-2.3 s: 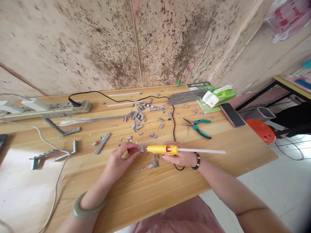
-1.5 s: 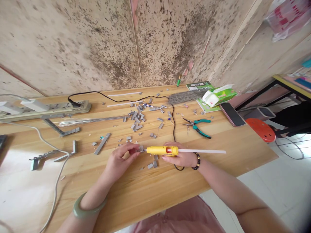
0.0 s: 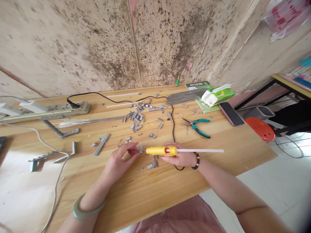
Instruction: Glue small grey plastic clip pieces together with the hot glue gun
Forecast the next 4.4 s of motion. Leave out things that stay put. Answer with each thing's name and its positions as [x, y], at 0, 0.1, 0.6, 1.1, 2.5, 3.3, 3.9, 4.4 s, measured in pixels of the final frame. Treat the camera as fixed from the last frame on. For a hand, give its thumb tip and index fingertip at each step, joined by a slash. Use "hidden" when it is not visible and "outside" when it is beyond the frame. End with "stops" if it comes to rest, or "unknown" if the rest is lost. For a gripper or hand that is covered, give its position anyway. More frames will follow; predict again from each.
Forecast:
left hand: [137, 153]/[138, 144] [137, 153]/[138, 144] [137, 153]/[138, 143] [137, 153]/[138, 143] [137, 152]/[136, 140] stops

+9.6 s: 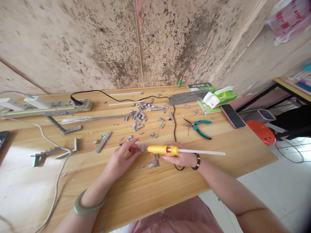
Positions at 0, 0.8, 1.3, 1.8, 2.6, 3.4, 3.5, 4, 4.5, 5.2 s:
yellow hot glue gun: [163, 150] [163, 151] [163, 149] [163, 150] [163, 151] [163, 150] [163, 150] [164, 151] [165, 149] [175, 151]
left hand: [138, 151]/[139, 140] [138, 151]/[138, 139] [138, 151]/[138, 140] [138, 151]/[138, 139] [138, 151]/[139, 140] [138, 150]/[139, 139] [138, 150]/[139, 139] [138, 150]/[139, 139] [133, 146]/[129, 134] [142, 155]/[145, 147]
right hand: [162, 157]/[167, 158] [163, 158]/[167, 160] [163, 156]/[167, 157] [163, 156]/[167, 157] [162, 158]/[167, 159] [162, 157]/[167, 159] [163, 157]/[167, 159] [163, 157]/[167, 158] [164, 154]/[168, 156] [184, 149]/[179, 140]

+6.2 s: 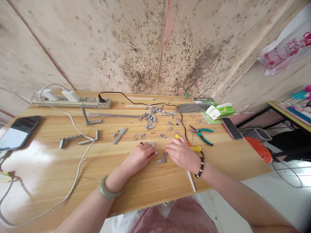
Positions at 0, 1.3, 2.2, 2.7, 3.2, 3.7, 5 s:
small grey clip piece: hidden hidden hidden [156, 147] [155, 154] [151, 154] [151, 154]
left hand: [154, 153]/[153, 156] [155, 153]/[154, 158] [153, 152]/[153, 149] [159, 151]/[160, 146] [157, 154]/[153, 153] [150, 154]/[151, 155] [149, 155]/[150, 157]
right hand: [168, 152]/[166, 154] [146, 135]/[144, 137] [161, 156]/[157, 134] [163, 163]/[157, 148] [165, 153]/[162, 146] [159, 153]/[156, 152] [154, 154]/[152, 155]

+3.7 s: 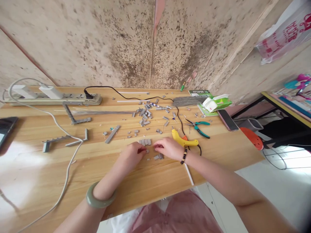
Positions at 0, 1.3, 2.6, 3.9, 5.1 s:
small grey clip piece: [147, 151] [147, 151] [147, 150] [166, 163] [166, 164]
left hand: [145, 151]/[147, 153] [145, 153]/[147, 154] [144, 154]/[146, 150] [163, 162]/[164, 162] [164, 164]/[164, 167]
right hand: [155, 149]/[152, 149] [150, 151]/[149, 152] [193, 166]/[188, 163] [175, 168]/[174, 164] [169, 166]/[170, 170]

